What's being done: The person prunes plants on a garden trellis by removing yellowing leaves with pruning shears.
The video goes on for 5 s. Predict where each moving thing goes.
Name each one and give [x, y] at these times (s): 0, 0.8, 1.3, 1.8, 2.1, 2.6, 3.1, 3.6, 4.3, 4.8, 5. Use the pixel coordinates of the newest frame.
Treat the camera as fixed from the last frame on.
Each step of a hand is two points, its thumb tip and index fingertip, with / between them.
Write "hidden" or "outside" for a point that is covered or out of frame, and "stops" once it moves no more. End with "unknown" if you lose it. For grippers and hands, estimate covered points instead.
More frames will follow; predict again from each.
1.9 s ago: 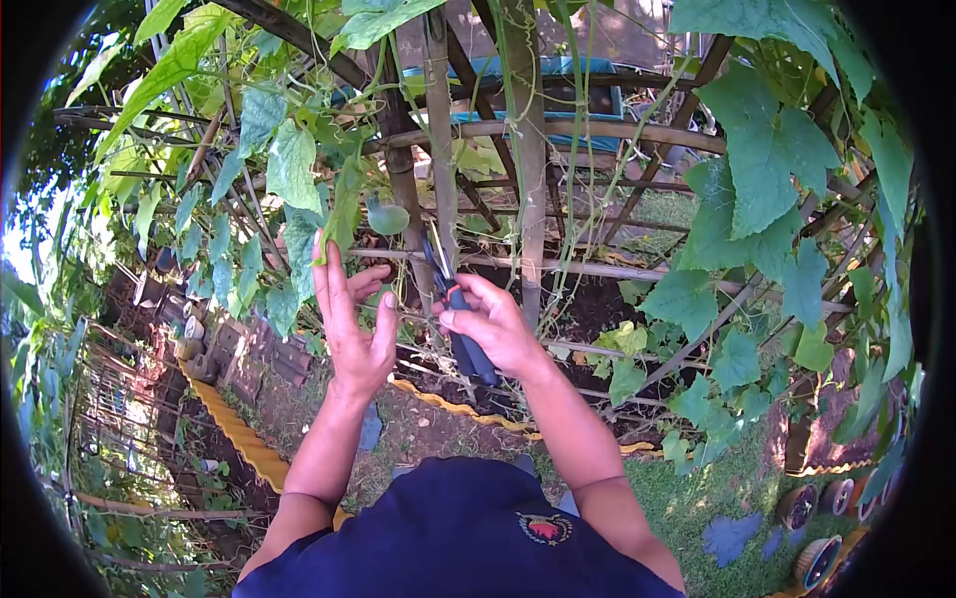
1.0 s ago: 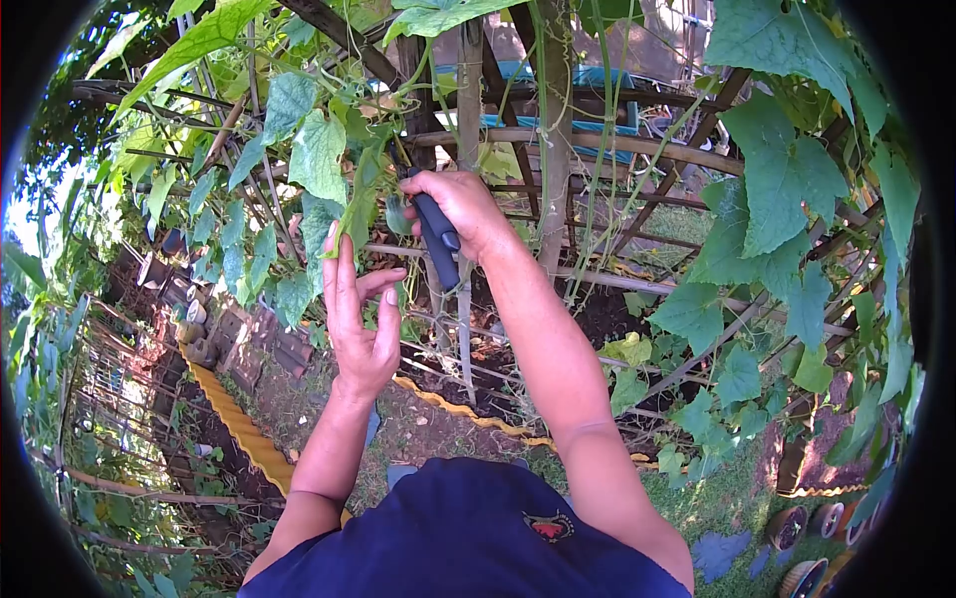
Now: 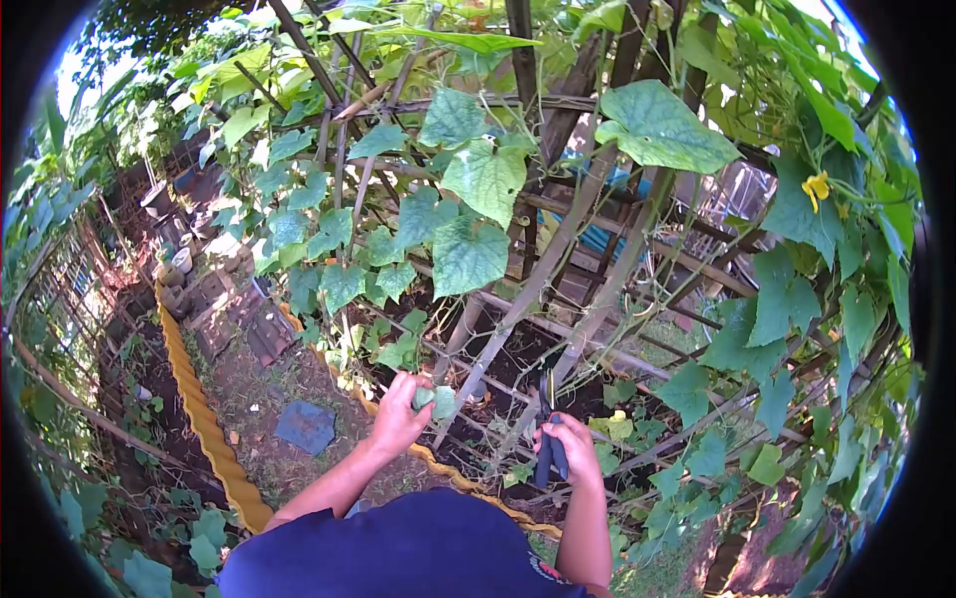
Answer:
dark-handled pruning shears: [548, 426] [499, 483] [519, 439] [588, 267] [586, 247] [589, 249] [564, 241] [556, 210] [553, 203] [559, 231] [557, 267]
yellow-green vine leaf: [436, 401] [406, 430] [396, 387] hidden hidden hidden hidden hidden hidden hidden hidden
large green vine leaf: [662, 127] [662, 127] [662, 127] [662, 127] [662, 127] [671, 116] [664, 113] [652, 111] [643, 140] [568, 90] [407, 117]
left hand: [431, 404]/[426, 387] [393, 424]/[406, 418] [410, 384]/[413, 378] [568, 167]/[617, 149] [578, 158]/[614, 147] [565, 136]/[605, 107] [558, 134]/[595, 103] [549, 136]/[587, 109] [544, 160]/[582, 138] [477, 104]/[489, 59] [347, 152]/[330, 135]
right hand: [549, 426]/[545, 424] [484, 485]/[515, 470] [500, 443]/[540, 420] [575, 279]/[596, 254] [572, 261]/[593, 234] [574, 261]/[587, 239] [546, 265]/[569, 258] [537, 236]/[564, 236] [532, 229]/[571, 225] [537, 256]/[574, 242] [539, 289]/[581, 265]

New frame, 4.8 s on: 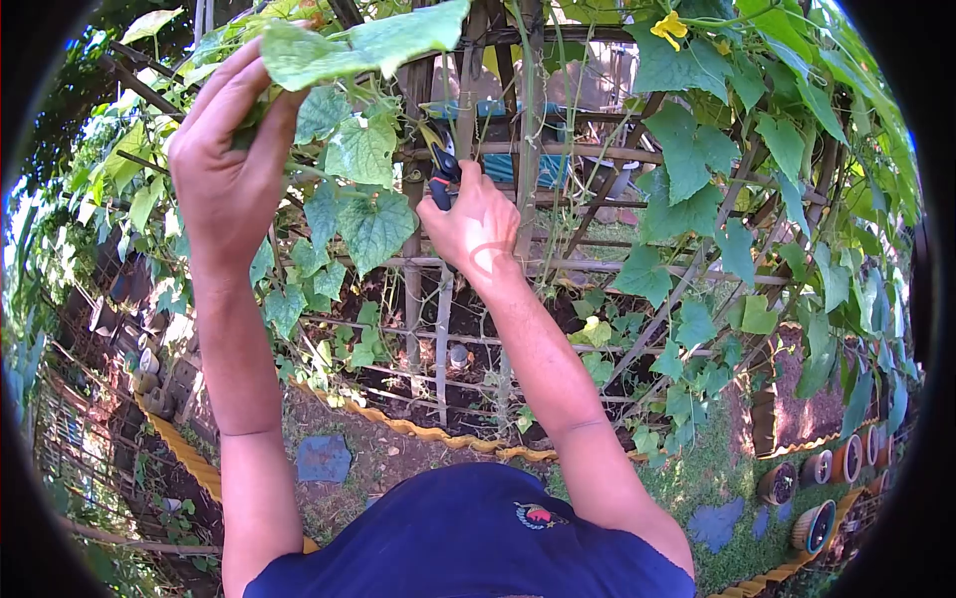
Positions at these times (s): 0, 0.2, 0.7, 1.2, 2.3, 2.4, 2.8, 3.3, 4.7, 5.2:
dark-handled pruning shears: [445, 170] [456, 203] [477, 241] [457, 250] [400, 192] [412, 203] [465, 334] [443, 388] [315, 332] [320, 332]
large green vine leaf: [366, 42] [250, 129] [386, 232] [348, 232] [290, 242] [255, 263] [317, 397] [369, 436] [282, 360] [281, 364]
pale mottled vine leaf: [361, 149] [361, 149] [361, 149] [318, 161] [248, 194] [217, 234] [290, 373] hidden hidden hidden
left hand: [298, 90]/[295, 50] [220, 181]/[203, 174] [338, 240]/[359, 205] [321, 245]/[315, 178] [270, 262]/[244, 216] [239, 282]/[212, 249] [312, 415]/[311, 408] [351, 432]/[355, 432] [260, 345]/[258, 346] [259, 351]/[259, 355]
right hand: [433, 200]/[464, 174] [447, 229]/[478, 192] [465, 267]/[490, 232] [441, 267]/[461, 228] [387, 185]/[393, 187] [407, 201]/[410, 202] [467, 341]/[457, 324] [442, 387]/[442, 387] [301, 323]/[308, 328] [309, 332]/[315, 332]

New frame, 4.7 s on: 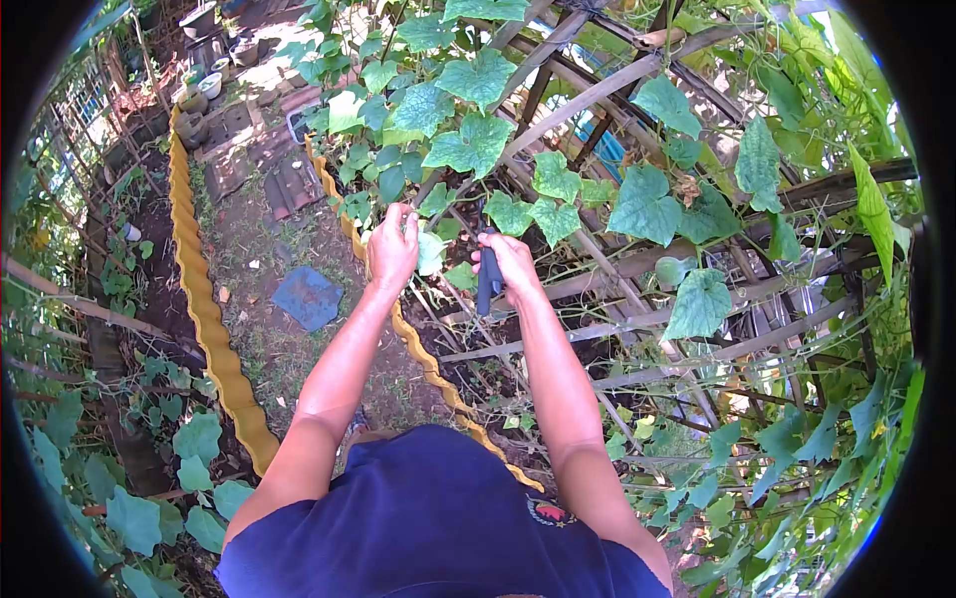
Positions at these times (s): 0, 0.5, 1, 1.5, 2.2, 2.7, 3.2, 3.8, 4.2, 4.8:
dark-handled pruning shears: [487, 257] [488, 259] [506, 440] [518, 480] [467, 428] [418, 392] [404, 308] [393, 221] [396, 216] [396, 210]
large green vine leaf: [429, 254] [418, 252] [405, 343] hidden hidden hidden hidden hidden hidden hidden
left hand: [413, 215]/[406, 211] [401, 215]/[393, 216] [404, 316]/[394, 315] [513, 195]/[502, 190] [345, 431]/[345, 435] [339, 367]/[339, 360] [397, 213]/[401, 182] [416, 211]/[414, 185] [412, 204]/[414, 187] [407, 211]/[412, 191]
right hand: [483, 236]/[479, 243] [480, 249]/[479, 249] [495, 421]/[494, 425] [517, 470]/[511, 475] [457, 408]/[456, 415] [405, 396]/[422, 388] [385, 258]/[390, 257] [385, 227]/[387, 226] stops

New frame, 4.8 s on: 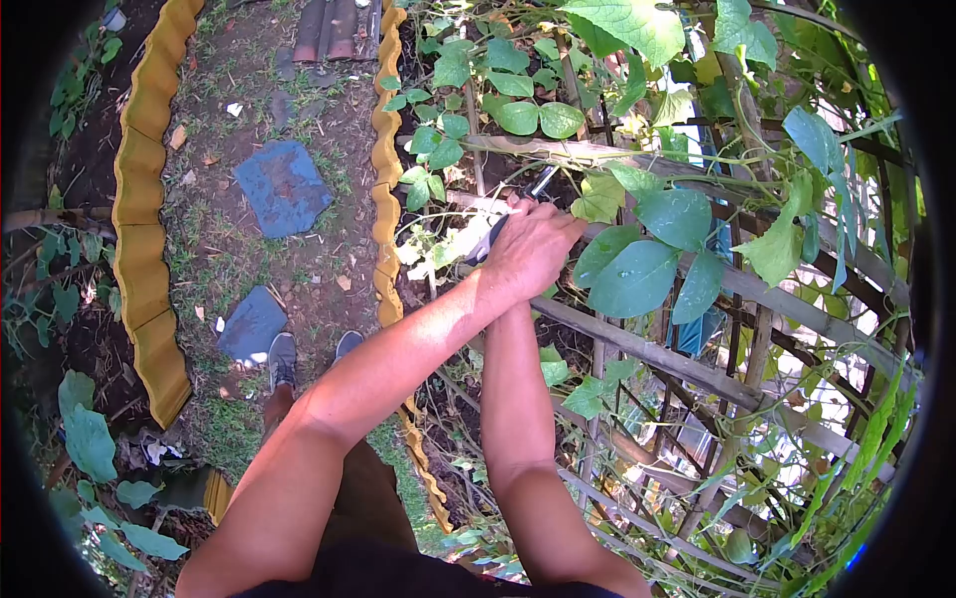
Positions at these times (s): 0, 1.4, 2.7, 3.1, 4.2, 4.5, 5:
dark-handled pruning shears: [515, 209] [356, 456] [376, 438] [471, 414] [697, 282] [702, 302] [521, 437]
small yellowed leaf: [597, 197] [621, 316] hidden hidden hidden hidden hidden
pointed lime-yellow leaf: [775, 247] [775, 247] [775, 247] [692, 227] [676, 131] [665, 132] [279, 318]
left hand: [551, 250]/[583, 223] [611, 294]/[613, 277] [703, 378]/[761, 363] [627, 291]/[647, 268] [605, 207]/[628, 175] [597, 206]/[631, 158] [283, 338]/[276, 317]
right hand: [477, 219]/[487, 213] [349, 469]/[359, 444] [364, 455]/[379, 433] [455, 423]/[474, 386] [727, 260]/[695, 248] [720, 271]/[697, 256] [510, 443]/[514, 405]

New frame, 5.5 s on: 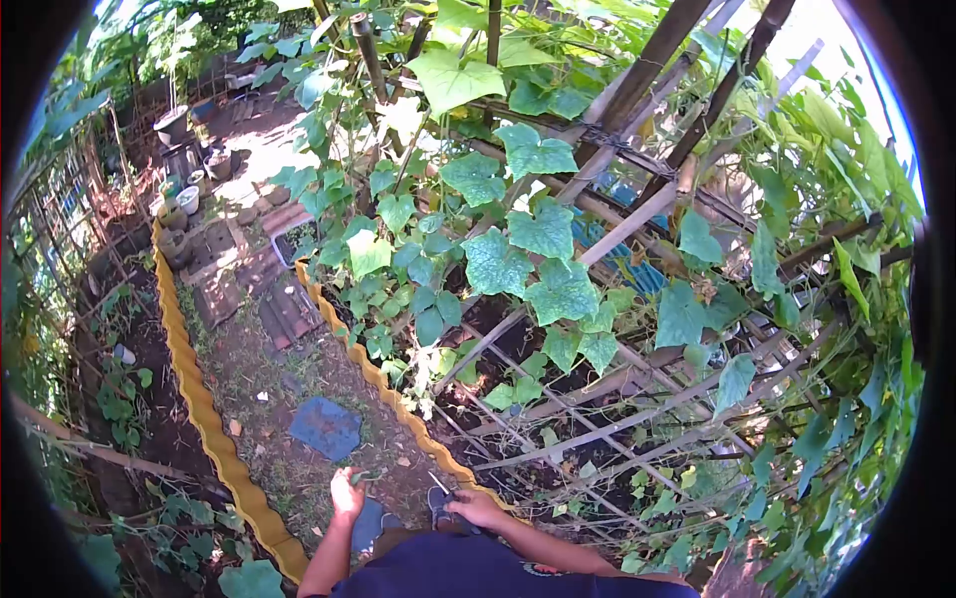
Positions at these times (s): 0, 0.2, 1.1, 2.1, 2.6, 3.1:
dark-handled pruning shears: [451, 501] [451, 498] [538, 501] [578, 501] [547, 474] [539, 472]
pointed lime-yellow leaf: [356, 478] [340, 457] [575, 405] hidden hidden hidden
left hand: [361, 484]/[356, 475] [345, 463]/[342, 455] [563, 386]/[574, 384] [613, 285]/[605, 251] [642, 296]/[647, 274] [668, 251]/[675, 237]
right hand: [446, 507]/[453, 496] [444, 508]/[458, 484] [530, 513]/[542, 498] [576, 508]/[579, 495] [540, 484]/[549, 469] [529, 479]/[541, 468]

